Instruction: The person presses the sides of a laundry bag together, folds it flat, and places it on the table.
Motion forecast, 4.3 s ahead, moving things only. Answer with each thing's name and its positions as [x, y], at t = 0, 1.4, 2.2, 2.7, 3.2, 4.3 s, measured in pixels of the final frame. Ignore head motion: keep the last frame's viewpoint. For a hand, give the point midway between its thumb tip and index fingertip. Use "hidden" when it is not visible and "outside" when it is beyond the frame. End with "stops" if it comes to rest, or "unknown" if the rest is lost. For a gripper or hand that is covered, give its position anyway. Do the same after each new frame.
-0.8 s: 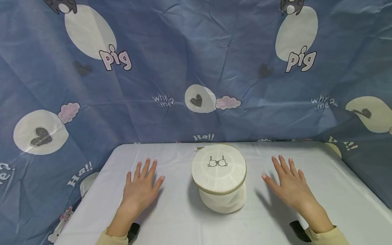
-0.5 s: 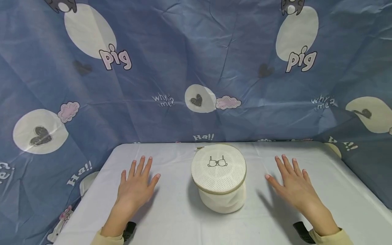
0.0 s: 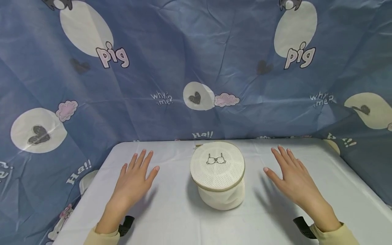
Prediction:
left hand: [151, 160] [190, 152] [196, 157] [197, 157] [197, 158] [198, 161]
right hand: [265, 158] [241, 153] [234, 154] [235, 156] [236, 160] [237, 161]

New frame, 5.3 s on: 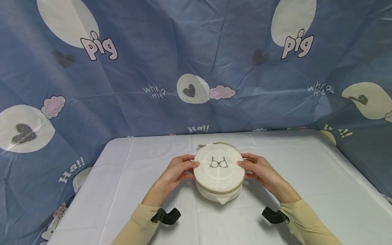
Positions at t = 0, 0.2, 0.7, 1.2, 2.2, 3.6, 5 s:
left hand: [195, 160] [195, 161] [196, 163] [196, 163] [197, 167] [197, 167] [212, 172]
right hand: [234, 160] [234, 160] [234, 162] [234, 164] [233, 166] [233, 165] [217, 170]

